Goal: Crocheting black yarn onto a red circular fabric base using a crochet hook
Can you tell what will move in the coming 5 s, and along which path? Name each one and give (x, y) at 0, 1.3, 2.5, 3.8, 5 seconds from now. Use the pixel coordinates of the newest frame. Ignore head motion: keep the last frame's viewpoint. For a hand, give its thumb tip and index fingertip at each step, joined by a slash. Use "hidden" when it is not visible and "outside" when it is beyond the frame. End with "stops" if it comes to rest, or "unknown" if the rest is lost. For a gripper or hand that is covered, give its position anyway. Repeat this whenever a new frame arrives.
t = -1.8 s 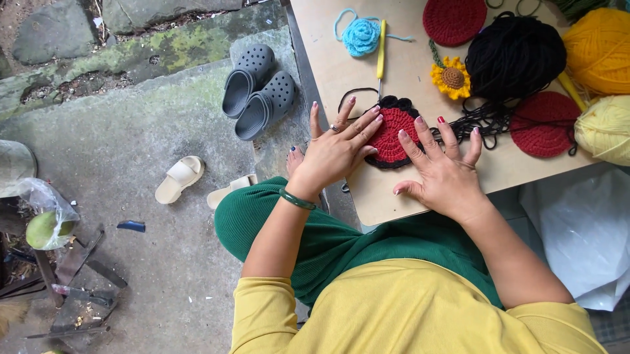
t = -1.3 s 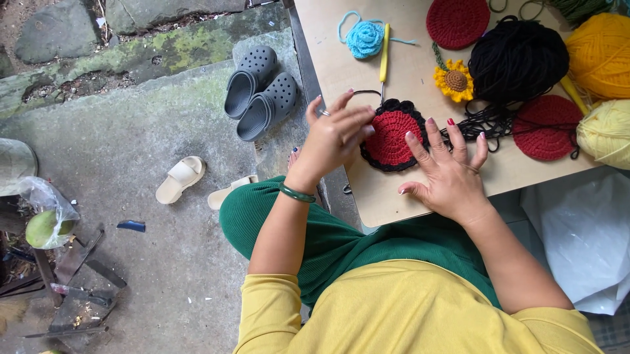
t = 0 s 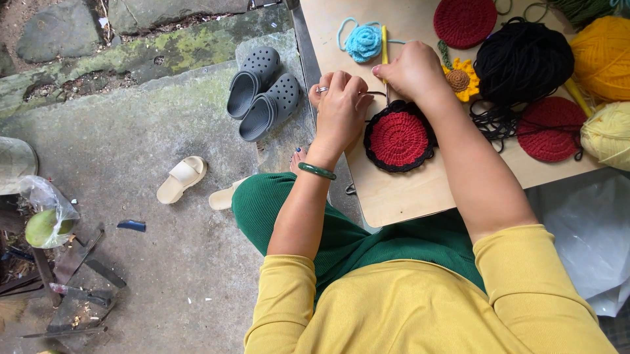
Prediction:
red crochet circle with black border: (399, 138) (391, 140) (389, 150) stops
yellow-handled crochet hook: (385, 62) (443, 96) (432, 107) (424, 108) (426, 110)
left hand: (369, 96)/(363, 93) (392, 123)/(392, 102) (398, 126)/(392, 122) (395, 121)/(387, 124) (399, 125)/(390, 127)
right hand: (373, 72)/(393, 80) (440, 89)/(432, 94) (422, 104)/(421, 102) (414, 104)/(413, 102) (416, 107)/(414, 104)

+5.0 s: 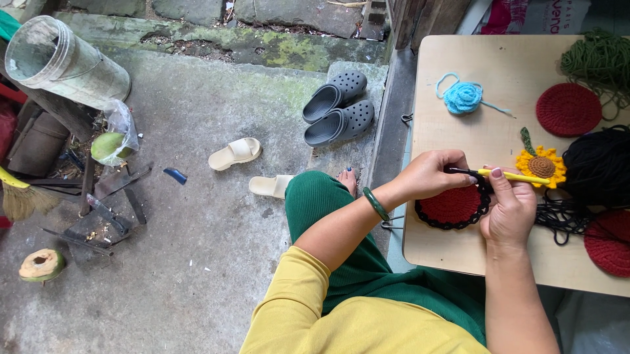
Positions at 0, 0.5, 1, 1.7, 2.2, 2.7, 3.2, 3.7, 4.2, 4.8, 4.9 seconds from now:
red crochet circle with black border: (452, 201) (452, 201) (452, 203) (453, 204) (453, 205) (452, 199) (456, 192) (470, 193) (468, 190) (468, 192) (465, 195)
yellow-handled crochet hook: (506, 176) (506, 176) (506, 177) (507, 177) (507, 177) (509, 176) (507, 164) (507, 151) (496, 143) (501, 151) (511, 170)
left hand: (474, 180)/(464, 179) (474, 181)/(462, 180) (473, 181)/(462, 181) (474, 183)/(462, 182) (474, 183)/(462, 182) (475, 175)/(469, 176) (469, 161)/(469, 167) (468, 154)/(471, 166) (457, 153)/(460, 163) (462, 156)/(464, 165) (472, 166)/(472, 175)
right hand: (494, 170)/(493, 168) (494, 171)/(493, 169) (494, 171)/(493, 170) (493, 171)/(493, 170) (492, 171)/(493, 170) (496, 171)/(499, 166) (492, 157)/(490, 155) (495, 174)/(497, 169) (492, 180)/(494, 186) (500, 178)/(495, 174) (505, 176)/(500, 169)

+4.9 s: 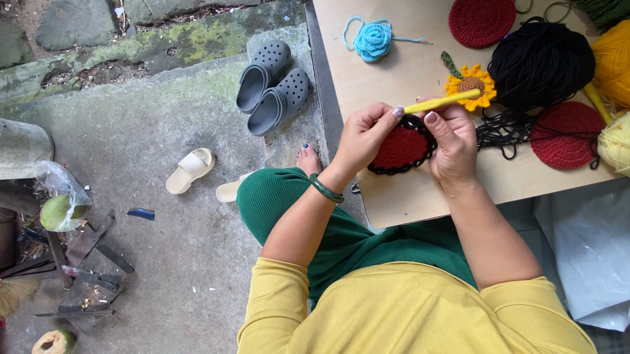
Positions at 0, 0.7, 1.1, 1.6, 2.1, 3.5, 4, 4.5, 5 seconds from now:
red crochet circle with black border: (400, 144) (401, 149) (400, 149) (400, 151) (421, 149) (399, 145) (400, 137) (410, 148) (409, 151)
yellow-handled crochet hook: (433, 103) (452, 104) (461, 102) (465, 119) (468, 120) (448, 126) (447, 121) (455, 117) (453, 121)
left hand: (396, 112)/(400, 121) (410, 127)/(408, 115) (408, 126)/(405, 110) (406, 125)/(403, 119) (397, 115)/(408, 125) (400, 119)/(404, 109) (396, 111)/(397, 106) (394, 104)/(404, 96) (386, 98)/(383, 82)
right hand: (429, 113)/(423, 106) (444, 106)/(441, 99) (457, 103)/(451, 98) (451, 115)/(445, 109) (439, 118)/(440, 121) (424, 118)/(419, 111) (426, 123)/(420, 109) (431, 130)/(424, 107) (422, 122)/(420, 119)

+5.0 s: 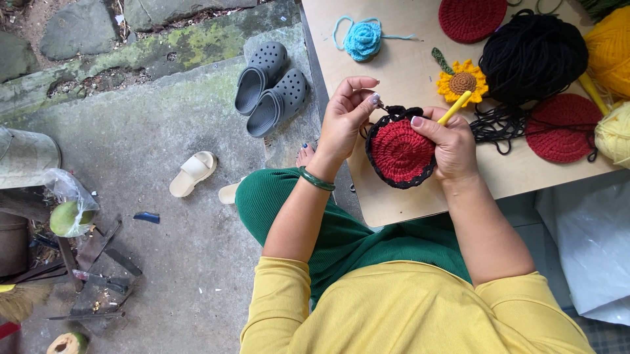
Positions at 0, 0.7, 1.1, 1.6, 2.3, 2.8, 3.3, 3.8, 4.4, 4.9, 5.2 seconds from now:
yellow-handled crochet hook: (445, 118) (450, 118) (452, 118) (454, 117) (435, 129) (445, 126) (447, 126) (436, 130) stops
left hand: (377, 97)/(373, 81) (376, 105)/(380, 104) (372, 103)/(390, 101) (363, 97)/(383, 94) (390, 111)/(390, 113) (396, 111)/(400, 116) (399, 114)/(402, 119) (397, 119)/(399, 128) (400, 124)/(405, 120) (401, 130)/(402, 127) (401, 133)/(403, 131)
right hand: (414, 119)/(412, 117) (419, 116)/(419, 114) (421, 115)/(420, 113) (422, 116)/(421, 114) (402, 124)/(402, 111) (419, 117)/(418, 113) (418, 120)/(418, 118) (410, 129)/(410, 124) stops

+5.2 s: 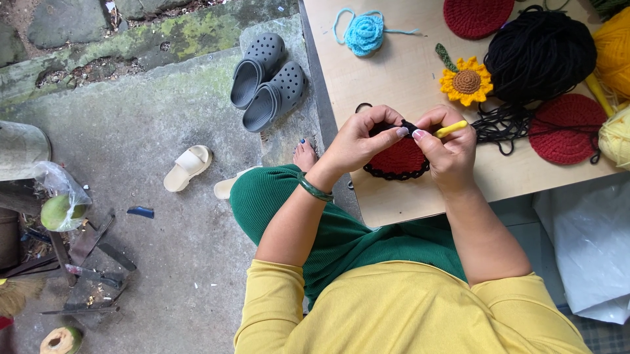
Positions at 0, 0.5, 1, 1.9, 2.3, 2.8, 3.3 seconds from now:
red crochet circle with black border: (397, 152) (396, 155) (393, 159) (400, 157) (398, 162) (398, 164) (396, 168)
yellow-handled crochet hook: (441, 133) (441, 131) (440, 132) (522, 167) (467, 162) (471, 157) (471, 158)
left hand: (404, 132)/(406, 130) (405, 135)/(406, 131) (407, 139)/(407, 137) (400, 125)/(409, 121) (404, 133)/(411, 134) (406, 136)/(412, 138) (405, 139)/(412, 142)
right hand: (415, 128)/(417, 127) (414, 130)/(416, 129) (412, 132)/(415, 131) (528, 169)/(511, 145) (454, 157)/(448, 145) (461, 152)/(451, 145) (448, 150)/(448, 147)

